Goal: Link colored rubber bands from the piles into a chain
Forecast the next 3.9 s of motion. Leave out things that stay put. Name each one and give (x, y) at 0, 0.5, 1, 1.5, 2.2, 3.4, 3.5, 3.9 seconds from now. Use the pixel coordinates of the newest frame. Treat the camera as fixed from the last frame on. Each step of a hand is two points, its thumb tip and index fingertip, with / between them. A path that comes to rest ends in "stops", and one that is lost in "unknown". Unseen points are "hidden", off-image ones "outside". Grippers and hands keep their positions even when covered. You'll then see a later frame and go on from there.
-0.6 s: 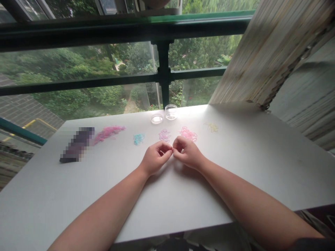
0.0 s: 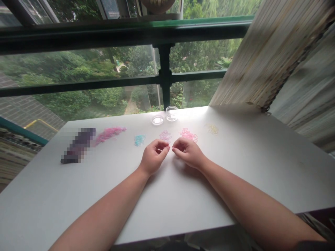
right hand: (174, 150)/(175, 151) (176, 150)/(175, 150) (177, 149)/(176, 149) (196, 135)/(194, 136) (195, 137)/(192, 138) (198, 135)/(191, 131) (197, 135)/(191, 132) (194, 136)/(191, 136)

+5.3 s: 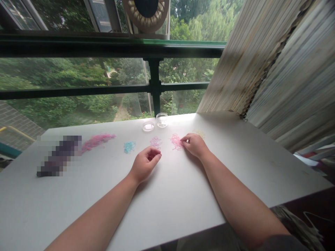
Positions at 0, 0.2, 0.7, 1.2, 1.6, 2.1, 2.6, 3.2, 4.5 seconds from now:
pink rubber band: hidden hidden hidden hidden (181, 143) (181, 138) (186, 135) (190, 133) (164, 160)
left hand: (160, 156)/(160, 155) (161, 156)/(160, 155) (162, 158)/(162, 157) (162, 158)/(161, 157) (162, 159)/(161, 158) (162, 159)/(161, 158) (162, 159)/(162, 158) (162, 158)/(162, 158) (106, 149)/(104, 145)
right hand: (184, 142)/(180, 142) (184, 143)/(180, 143) (184, 144)/(182, 143) (185, 144)/(181, 143) (187, 144)/(181, 145) (190, 141)/(182, 140) (192, 137)/(186, 135) (192, 133)/(192, 130) (164, 161)/(169, 165)

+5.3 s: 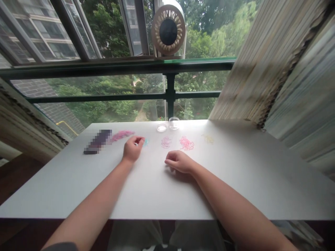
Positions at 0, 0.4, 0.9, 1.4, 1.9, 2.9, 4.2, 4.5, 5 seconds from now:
small pink rubber band chain: (143, 140) (168, 151) (168, 153) (169, 153) (169, 152) (167, 152) hidden hidden hidden
pink rubber band: (165, 162) (168, 153) hidden hidden hidden hidden hidden hidden hidden
left hand: (143, 139)/(144, 139) (168, 151)/(169, 152) (168, 154)/(168, 155) (167, 153)/(168, 155) (167, 153)/(167, 153) (166, 153)/(166, 153) (162, 148)/(162, 148) stops
right hand: (166, 162)/(168, 164) (166, 156)/(167, 154) (167, 154)/(170, 157) (170, 153)/(172, 156) (171, 152)/(173, 155) (171, 158)/(172, 156) (172, 164)/(173, 163) stops

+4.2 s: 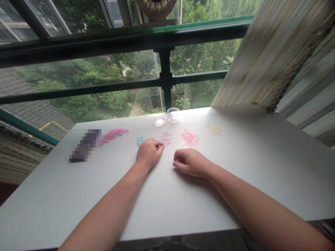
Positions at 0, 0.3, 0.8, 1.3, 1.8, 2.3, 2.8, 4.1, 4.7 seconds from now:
left hand: (162, 146)/(163, 146) (162, 146)/(163, 146) (160, 146)/(161, 146) (159, 149)/(161, 150) (163, 150)/(166, 149) (165, 148)/(167, 145) (165, 149)/(168, 146) (134, 140)/(136, 139) (128, 132)/(130, 130)

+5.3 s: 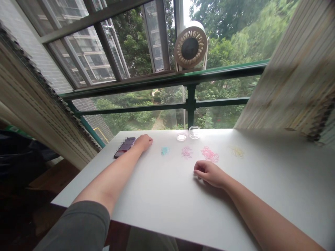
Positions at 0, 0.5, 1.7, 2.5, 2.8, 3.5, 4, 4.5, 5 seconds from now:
left hand: (152, 141)/(153, 142) (158, 140)/(158, 140) (192, 165)/(192, 164) (192, 168)/(191, 168) stops
right hand: (196, 173)/(197, 175) (196, 172)/(195, 172) (196, 168)/(197, 168) (196, 168)/(197, 169) (197, 169)/(198, 170) (196, 168)/(197, 169) stops

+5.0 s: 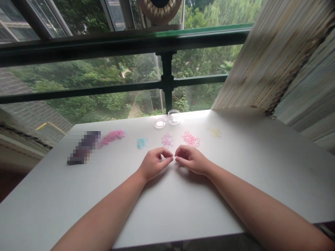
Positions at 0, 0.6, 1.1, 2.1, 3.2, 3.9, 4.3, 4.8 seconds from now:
left hand: (172, 158)/(173, 158) (172, 158)/(173, 157) (166, 152)/(166, 151) (163, 148)/(165, 144) (160, 151)/(164, 147) (144, 153)/(145, 151) (111, 150)/(108, 144) (117, 139)/(108, 133)

